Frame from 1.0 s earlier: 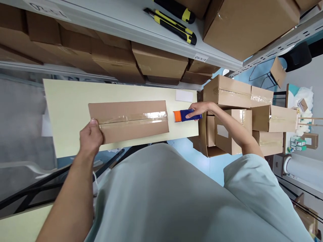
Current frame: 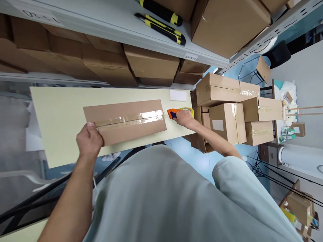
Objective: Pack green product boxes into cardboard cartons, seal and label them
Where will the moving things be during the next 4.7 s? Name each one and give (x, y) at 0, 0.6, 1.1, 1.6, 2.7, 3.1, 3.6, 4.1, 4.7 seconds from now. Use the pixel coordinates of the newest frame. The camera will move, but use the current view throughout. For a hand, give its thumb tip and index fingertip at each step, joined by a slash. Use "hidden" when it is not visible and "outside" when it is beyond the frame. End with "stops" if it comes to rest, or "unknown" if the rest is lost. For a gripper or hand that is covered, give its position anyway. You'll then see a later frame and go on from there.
long brown cardboard carton: (126, 122) (124, 121) (124, 121) (124, 121) (131, 121) (132, 121) stops
orange and blue tape dispenser: (180, 114) (167, 104) outside outside outside stops
left hand: (91, 125)/(97, 126) (161, 116)/(170, 107) (86, 19)/outside (62, 42)/(50, 10) (114, 121)/(102, 121) (103, 121)/(103, 118) (107, 122)/(80, 115) (110, 122)/(93, 116) (106, 121)/(88, 116)
right hand: (174, 119)/(179, 119) (172, 114)/(171, 106) outside outside unknown

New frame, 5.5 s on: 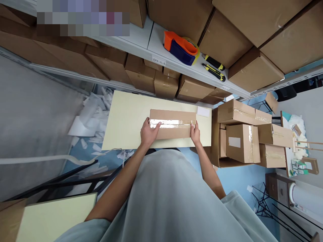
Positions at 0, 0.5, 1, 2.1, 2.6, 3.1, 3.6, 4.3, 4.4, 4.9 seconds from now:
long brown cardboard carton: (173, 124) (160, 122) (157, 122) (162, 127) (171, 123) (176, 122) (170, 125) (167, 121) stops
left hand: (160, 122)/(150, 117) (145, 121)/(136, 114) (140, 118)/(138, 113) (139, 142)/(138, 135) (145, 128)/(140, 121) (155, 117)/(149, 113) (155, 106)/(151, 113) (201, 115)/(202, 112) (202, 116)/(203, 114) (201, 118)/(204, 116)
right hand: (192, 124)/(195, 120) (184, 121)/(185, 117) (181, 119)/(180, 117) (179, 143)/(180, 138) (190, 131)/(191, 122) (190, 133)/(192, 118) (187, 114)/(186, 115) (205, 117)/(204, 114) stops

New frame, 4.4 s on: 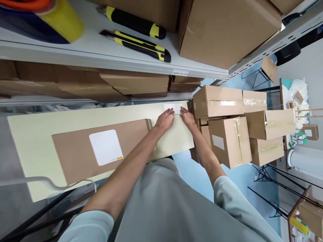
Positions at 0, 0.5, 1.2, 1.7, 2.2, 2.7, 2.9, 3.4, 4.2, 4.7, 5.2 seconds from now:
white label with yellow corner mark: (173, 108) (173, 108) (174, 107) (163, 107) (155, 108) (158, 109) (159, 110) (157, 117) (63, 225) outside hidden
left hand: (172, 117)/(176, 112) (175, 118)/(179, 113) (176, 119)/(179, 112) (161, 105)/(160, 107) (148, 108)/(147, 111) (154, 109)/(153, 111) (156, 109)/(155, 112) (149, 120)/(151, 123) (38, 218)/(71, 193) outside/(18, 222) outside
right hand: (181, 116)/(178, 112) (182, 114)/(178, 111) (182, 112)/(180, 112) (165, 116)/(159, 112) (171, 115)/(164, 105) (170, 113)/(164, 104) (169, 112)/(164, 104) (167, 112)/(166, 105) (91, 196)/(115, 184) outside/(49, 214) outside/(4, 225)

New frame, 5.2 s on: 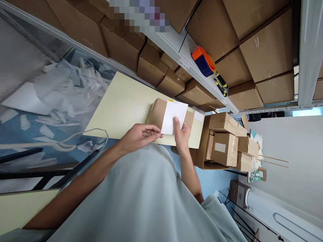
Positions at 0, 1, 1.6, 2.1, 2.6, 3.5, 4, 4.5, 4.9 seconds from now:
white label with yellow corner mark: (174, 118) (180, 122) (185, 124) (171, 112) (168, 110) (172, 110) (181, 123) (184, 128) (184, 126)
white label backing paper: hidden hidden (182, 120) (136, 107) hidden hidden hidden hidden hidden
left hand: (165, 136)/(161, 137) (179, 130)/(175, 131) (183, 126)/(179, 127) (117, 105)/(116, 104) unknown
right hand: (176, 116)/(172, 123) (184, 121)/(183, 120) (191, 124)/(189, 126) (187, 119)/(186, 122) (177, 113)/(178, 118) (174, 129)/(172, 126) (188, 126)/(186, 127) (191, 128)/(191, 128) (191, 131)/(190, 131)

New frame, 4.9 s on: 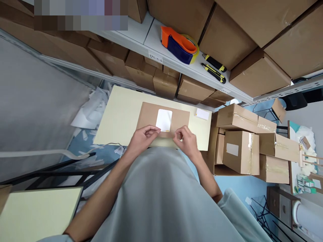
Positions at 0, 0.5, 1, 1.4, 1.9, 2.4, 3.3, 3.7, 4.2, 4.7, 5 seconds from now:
white label with yellow corner mark: (166, 129) (160, 131) (164, 124) (164, 123) (164, 122) (164, 121) (164, 121) stops
left hand: (161, 130)/(159, 131) (160, 134)/(157, 134) (158, 123)/(155, 126) (157, 121)/(156, 125) (157, 120)/(157, 124) (157, 119)/(155, 121) (161, 127)/(162, 114) (160, 128)/(164, 113) (158, 130)/(164, 121) (159, 124)/(166, 115) (152, 132)/(163, 125)
right hand: (177, 134)/(176, 135) (167, 143)/(166, 145) (170, 125)/(171, 129) (170, 125)/(170, 127) (170, 123)/(169, 126) (170, 123)/(170, 126) (163, 127)/(167, 115) (162, 128)/(166, 114) (163, 128)/(167, 118) (165, 121)/(167, 113) (167, 131)/(166, 124)

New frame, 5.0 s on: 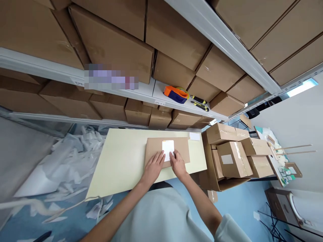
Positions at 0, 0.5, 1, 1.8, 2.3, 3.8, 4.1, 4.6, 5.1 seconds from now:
long brown cardboard carton: (168, 152) (166, 153) (155, 147) stops
orange and blue tape dispenser: (176, 95) (176, 95) (176, 95) (173, 94) (175, 96) (201, 156) (204, 157) (208, 158) (210, 158)
white label with yellow corner mark: (168, 150) (164, 151) (154, 145) (158, 145) stops
left hand: (158, 163)/(167, 154) (147, 168)/(139, 160) (140, 159)/(132, 156) (171, 112)/(172, 103) (164, 121)/(166, 113) (198, 158)/(199, 152) (200, 161)/(202, 154) (204, 163)/(209, 155) (205, 163)/(216, 154)
right hand: (172, 158)/(169, 152) (187, 160)/(187, 154) (179, 154)/(176, 150) (175, 98)/(177, 93) (176, 100)/(178, 96) (197, 164)/(195, 159) (202, 164)/(200, 163) (205, 163)/(204, 164) (207, 164)/(205, 165)

